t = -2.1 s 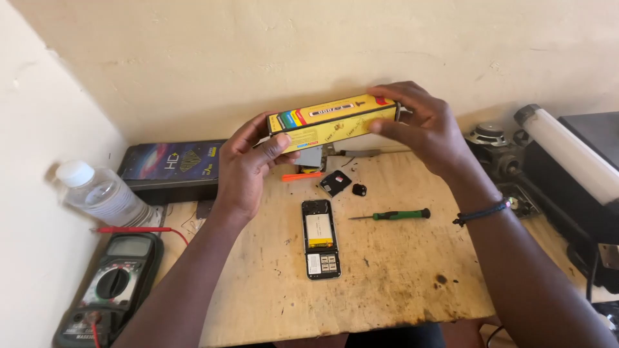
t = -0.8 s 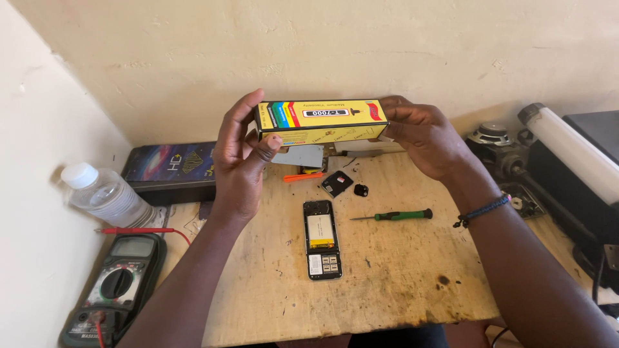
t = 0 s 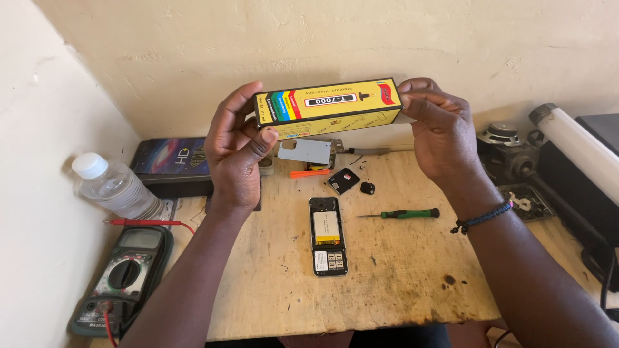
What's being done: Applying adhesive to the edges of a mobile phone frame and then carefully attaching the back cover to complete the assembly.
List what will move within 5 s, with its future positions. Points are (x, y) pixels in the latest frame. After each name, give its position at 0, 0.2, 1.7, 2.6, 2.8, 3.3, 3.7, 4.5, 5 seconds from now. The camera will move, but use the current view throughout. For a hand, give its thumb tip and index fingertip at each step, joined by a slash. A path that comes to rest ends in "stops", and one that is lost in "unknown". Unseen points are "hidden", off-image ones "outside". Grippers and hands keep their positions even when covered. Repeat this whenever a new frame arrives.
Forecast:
yellow T-7000 glue box: (329, 107) (328, 106) (264, 133) (176, 149) stops
yellow glue tube: hidden hidden (341, 178) (360, 161) (365, 152) (326, 140) (336, 154) (330, 151) (300, 125)
small black glue cap: hidden hidden hidden hidden hidden (360, 97) (366, 120) (400, 104) hidden
left hand: (272, 128)/(253, 86) (271, 126)/(250, 85) (203, 111)/(198, 82) (276, 122)/(276, 115) (322, 154)/(322, 142) (314, 160)/(323, 137) (335, 159)/(335, 155) (331, 157)/(326, 144) (299, 127)/(302, 122)
right hand: (399, 100)/(393, 100) (406, 96)/(400, 98) (305, 124)/(304, 116) (350, 91)/(337, 105) (382, 84)/(360, 101) (360, 97)/(359, 102) (366, 115)/(365, 110) (383, 122)/(387, 101) (402, 171)/(395, 162)

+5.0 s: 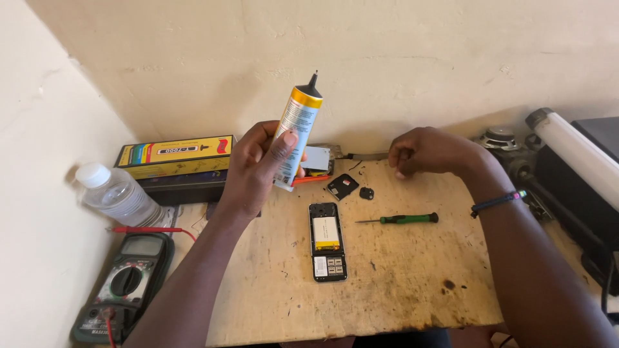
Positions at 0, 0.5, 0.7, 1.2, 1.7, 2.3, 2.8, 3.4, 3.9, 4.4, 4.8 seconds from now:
yellow glue tube: (296, 132) (332, 161) (346, 159) (375, 137) (356, 139) (384, 124) (407, 111) (399, 122) (388, 134) (377, 141) (370, 145)
black phone with exposed battery: (328, 242) (328, 242) (328, 242) (328, 244) (319, 236) (319, 221) (313, 206) (296, 168) (300, 170) (310, 176) (315, 181)
left hand: (295, 134)/(299, 129) (335, 171)/(332, 157) (325, 159)/(331, 167) (355, 235)/(313, 206) (338, 237)/(315, 207) (329, 239)/(308, 203) (329, 193)/(320, 181) (306, 147)/(306, 134) (308, 152)/(308, 141) (321, 166)/(319, 148) (327, 171)/(328, 148)
right hand: (398, 176)/(392, 167) (350, 163)/(336, 135) (357, 149)/(340, 128) (387, 105)/(367, 86) (364, 163)/(351, 105) (382, 136)/(342, 104) (401, 99)/(379, 97) (380, 109)/(366, 108) (364, 126)/(356, 118) (353, 137)/(343, 123) (342, 143)/(335, 130)

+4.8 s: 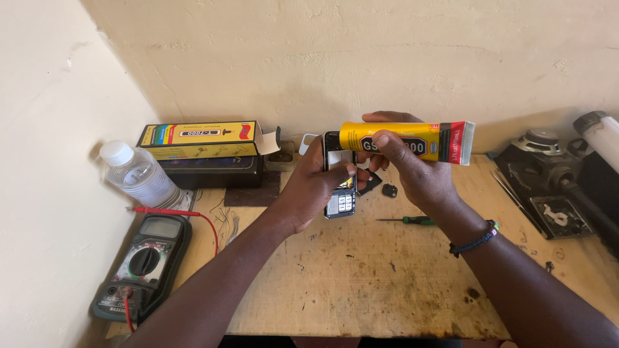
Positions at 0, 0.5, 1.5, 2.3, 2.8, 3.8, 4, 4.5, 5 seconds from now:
yellow glue tube: (404, 141) (403, 141) (412, 121) (407, 130) (406, 131) (401, 136) (401, 137) (400, 138) (398, 142)
left hand: (354, 165)/(356, 141) (356, 167)/(357, 143) (296, 118)/(361, 138) stops
right hand: (374, 137)/(367, 122) (373, 139)/(365, 124) (384, 123)/(381, 113) (376, 137)/(369, 122) (376, 138)/(369, 123) (371, 150)/(362, 135) (369, 150)/(360, 136) (368, 155)/(360, 139) (365, 160)/(357, 144)

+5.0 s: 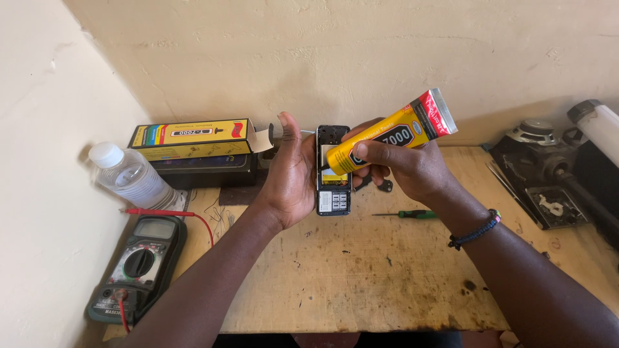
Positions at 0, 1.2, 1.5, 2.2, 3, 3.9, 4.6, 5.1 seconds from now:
yellow glue tube: (390, 136) (387, 141) (387, 141) (384, 146) (382, 136) (368, 143) (375, 137) (377, 136)
black phone with exposed battery: (334, 172) (332, 170) (331, 171) (332, 169) (291, 139) (283, 133) stops
left hand: (281, 115)/(353, 132) (282, 113)/(353, 130) (282, 113)/(353, 130) (279, 112)/(356, 129) (243, 108)/(287, 95) (252, 119)/(271, 92) stops
right hand: (356, 156)/(349, 140) (353, 161)/(346, 143) (353, 161)/(345, 143) (352, 171)/(344, 152) (356, 148)/(342, 130) (344, 158)/(333, 132) (348, 151)/(341, 128) (348, 150)/(339, 127)

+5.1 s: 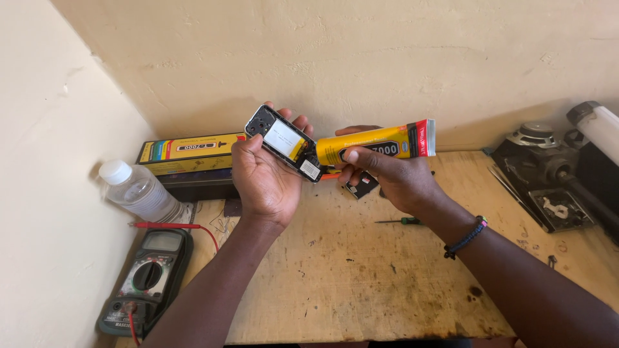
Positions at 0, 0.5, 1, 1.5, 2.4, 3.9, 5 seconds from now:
yellow glue tube: (374, 145) (378, 142) (383, 137) (388, 134) (388, 133) (411, 108) (412, 119)
black phone with exposed battery: (284, 143) (286, 143) (290, 145) (291, 145) (294, 146) (330, 138) (331, 148)
left hand: (255, 134)/(270, 103) (257, 136)/(272, 103) (260, 136)/(274, 104) (260, 136)/(274, 103) (264, 138)/(279, 104) (269, 118)/(306, 125) (315, 142)/(333, 134)
right hand: (347, 159)/(337, 137) (349, 153)/(341, 133) (352, 147)/(345, 128) (356, 144)/(349, 125) (357, 143)/(350, 124) (416, 91)/(387, 113) (384, 121)/(379, 108)

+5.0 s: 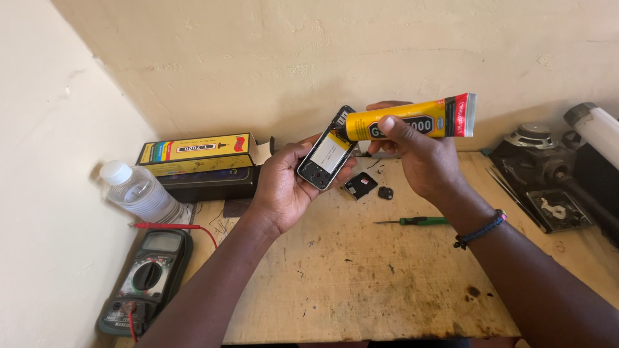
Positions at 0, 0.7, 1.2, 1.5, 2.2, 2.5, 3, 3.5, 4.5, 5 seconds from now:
yellow glue tube: (408, 121) (405, 122) (402, 124) (397, 128) (397, 128) (394, 130) (391, 133) (387, 137) (380, 146) (379, 149)
right hand: (381, 123)/(376, 110) (376, 125)/(370, 110) (371, 127)/(366, 116) (368, 131)/(361, 120) (369, 134)/(362, 124) (367, 133)/(361, 122) (364, 135)/(356, 123) (362, 143)/(355, 129) (353, 157)/(348, 139) (353, 164)/(344, 147)

